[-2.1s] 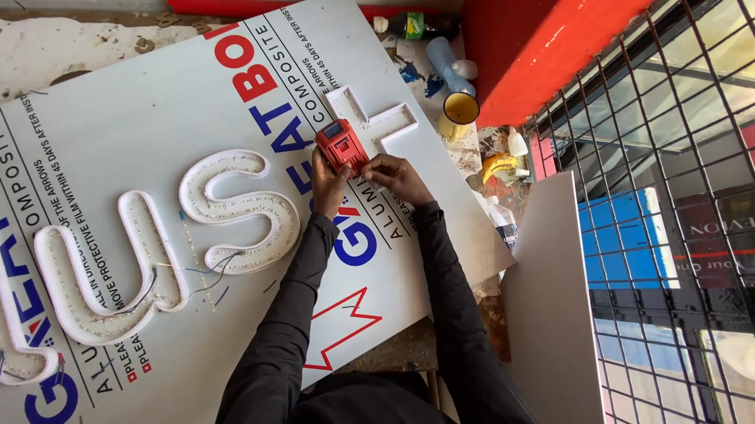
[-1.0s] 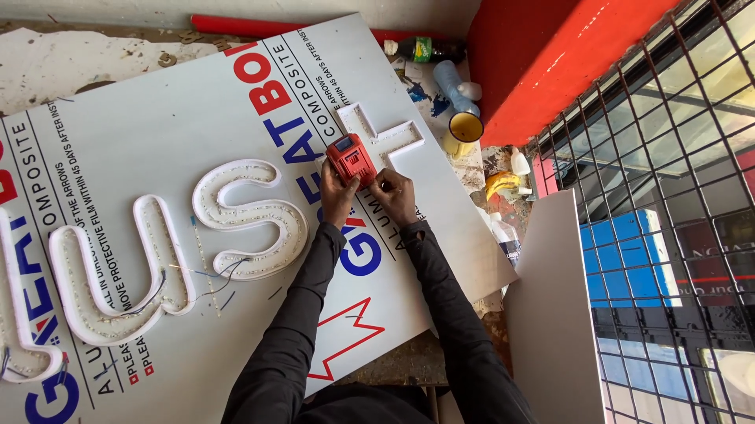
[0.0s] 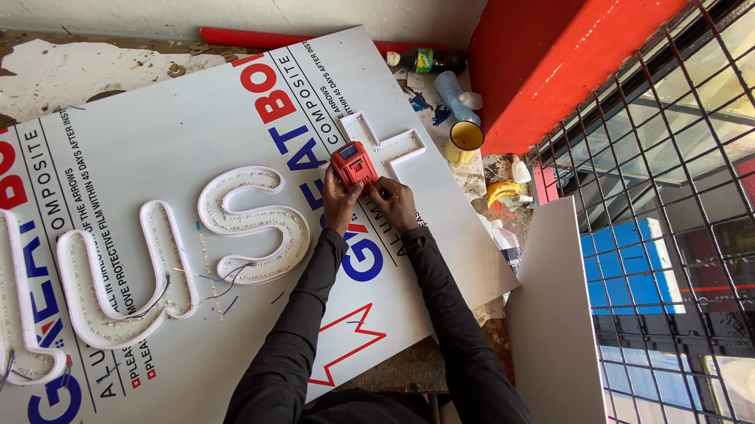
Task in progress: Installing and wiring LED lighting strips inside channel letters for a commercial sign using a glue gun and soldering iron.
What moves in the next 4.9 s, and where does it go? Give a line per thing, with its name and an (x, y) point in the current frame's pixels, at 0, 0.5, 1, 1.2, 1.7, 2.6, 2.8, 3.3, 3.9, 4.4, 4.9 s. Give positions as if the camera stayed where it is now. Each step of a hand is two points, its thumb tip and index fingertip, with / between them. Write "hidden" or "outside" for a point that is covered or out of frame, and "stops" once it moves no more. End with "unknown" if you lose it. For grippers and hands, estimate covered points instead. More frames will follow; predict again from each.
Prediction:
red drill battery pack: (354, 167) (353, 167) (351, 169) (351, 168) (350, 169) (352, 170) (352, 170) (351, 169) (348, 165) (299, 226) (160, 398)
left hand: (362, 184)/(334, 155) (361, 183)/(333, 155) (358, 179)/(330, 156) (359, 177)/(331, 155) (361, 178)/(333, 158) (359, 181)/(332, 159) (359, 182)/(332, 160) (364, 184)/(334, 159) (361, 176)/(330, 159) (304, 235)/(286, 215) (136, 420)/(142, 383)
right hand: (368, 188)/(375, 196) (366, 180)/(372, 195) (372, 178)/(372, 180) (375, 177)/(377, 181) (372, 175)/(374, 181) (368, 179)/(369, 186) (365, 179)/(369, 186) (364, 182)/(368, 187) (376, 182)/(378, 185) (332, 232)/(333, 235) (176, 387)/(184, 375)

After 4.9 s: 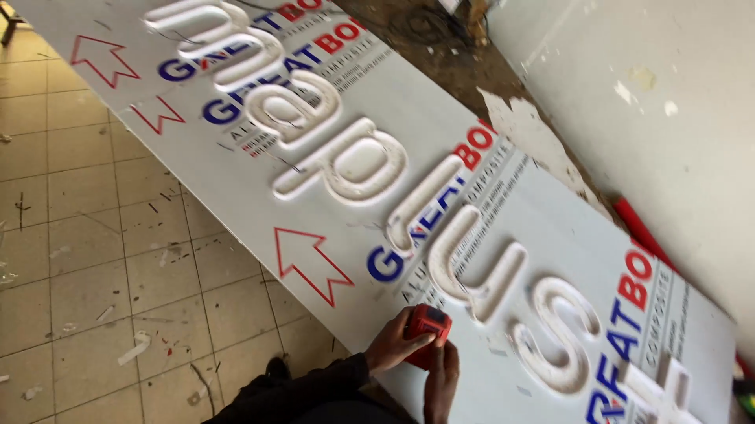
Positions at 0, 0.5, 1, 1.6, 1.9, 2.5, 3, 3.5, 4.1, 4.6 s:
red drill battery pack: (427, 333) (276, 222) (193, 128) (90, 53) (38, 3) outside outside outside stops
left hand: (433, 336)/(429, 313) (278, 223)/(277, 212) (188, 125)/(186, 124) (88, 48)/(102, 52) (55, 6)/(61, 22) outside outside outside outside outside
right hand: (439, 342)/(433, 336) (293, 225)/(292, 226) (213, 141)/(219, 145) (109, 60)/(123, 67) outside/(68, 12) outside outside outside outside outside

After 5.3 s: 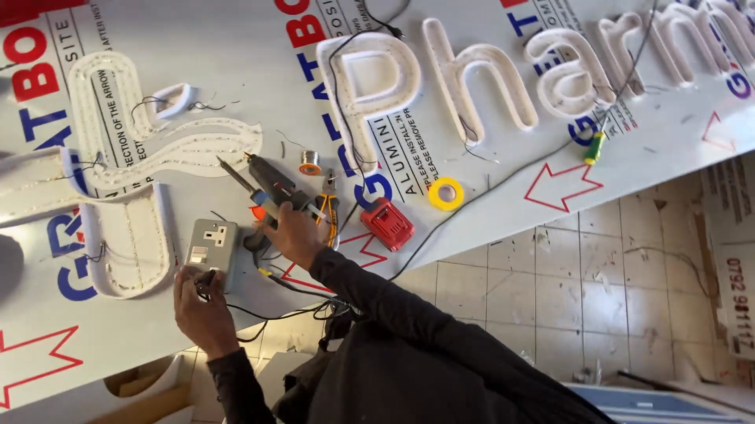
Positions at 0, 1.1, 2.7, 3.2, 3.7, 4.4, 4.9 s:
blue-handled soldering iron: (257, 196) (464, 89) hidden hidden hidden outside outside
black glue gun with orange trigger: (280, 192) (379, 68) (712, 69) hidden hidden outside outside
left hand: (222, 272)/(203, 279) (400, 284)/(349, 196) outside outside outside outside outside
right hand: (257, 222)/(285, 210) (400, 141)/(415, 142) (650, 116)/(620, 114) unknown

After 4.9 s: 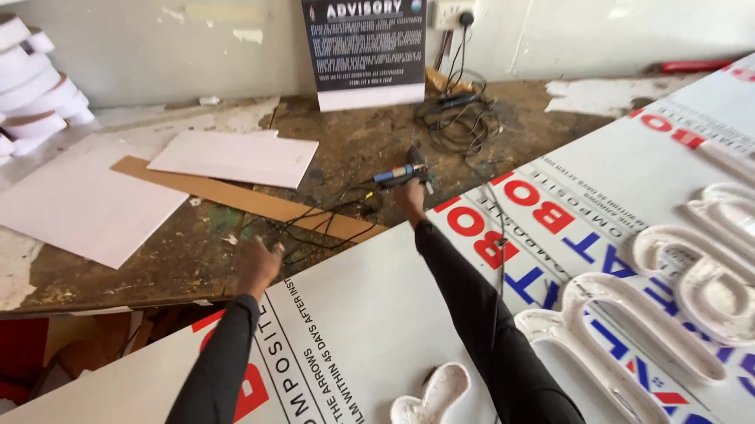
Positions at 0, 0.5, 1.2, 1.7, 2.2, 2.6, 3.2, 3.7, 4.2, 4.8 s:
black glue gun with orange trigger: (416, 168) (410, 194) hidden hidden hidden hidden hidden hidden hidden hidden
left hand: (280, 239)/(257, 241) (343, 335)/(332, 321) outside outside outside outside outside unknown
right hand: (395, 182)/(408, 181) (308, 302)/(307, 301) unknown

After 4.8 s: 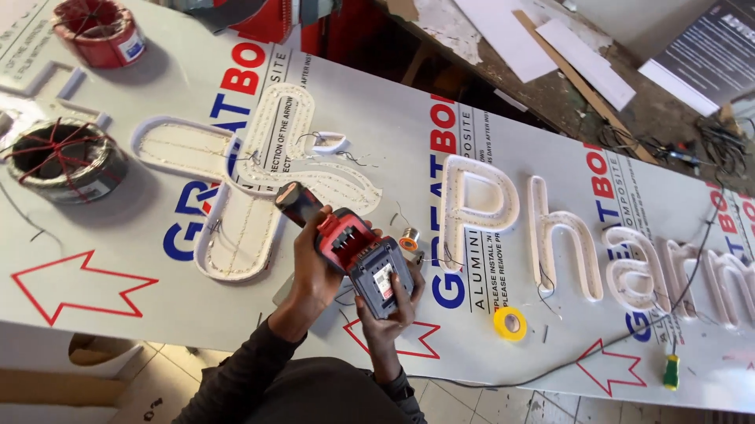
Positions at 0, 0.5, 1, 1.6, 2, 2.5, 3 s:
red drill battery pack: (382, 278) (362, 293) (373, 285) (364, 265) (329, 282) (274, 268) (247, 313)
red and black cordless drill: (327, 226) (318, 233) (323, 232) (312, 212) (254, 200) (204, 194) (203, 233)
left hand: (331, 210)/(340, 212) (333, 217)/(350, 224) (351, 226)/(361, 233) (346, 224)/(342, 225) (315, 251)/(304, 224) (265, 257)/(257, 232) (251, 277)/(232, 255)
right hand: (355, 302)/(400, 278) (338, 310)/(368, 294) (338, 304)/(372, 285) (331, 279)/(386, 237) (322, 294)/(329, 257) (241, 281)/(282, 238) (287, 373)/(294, 380)

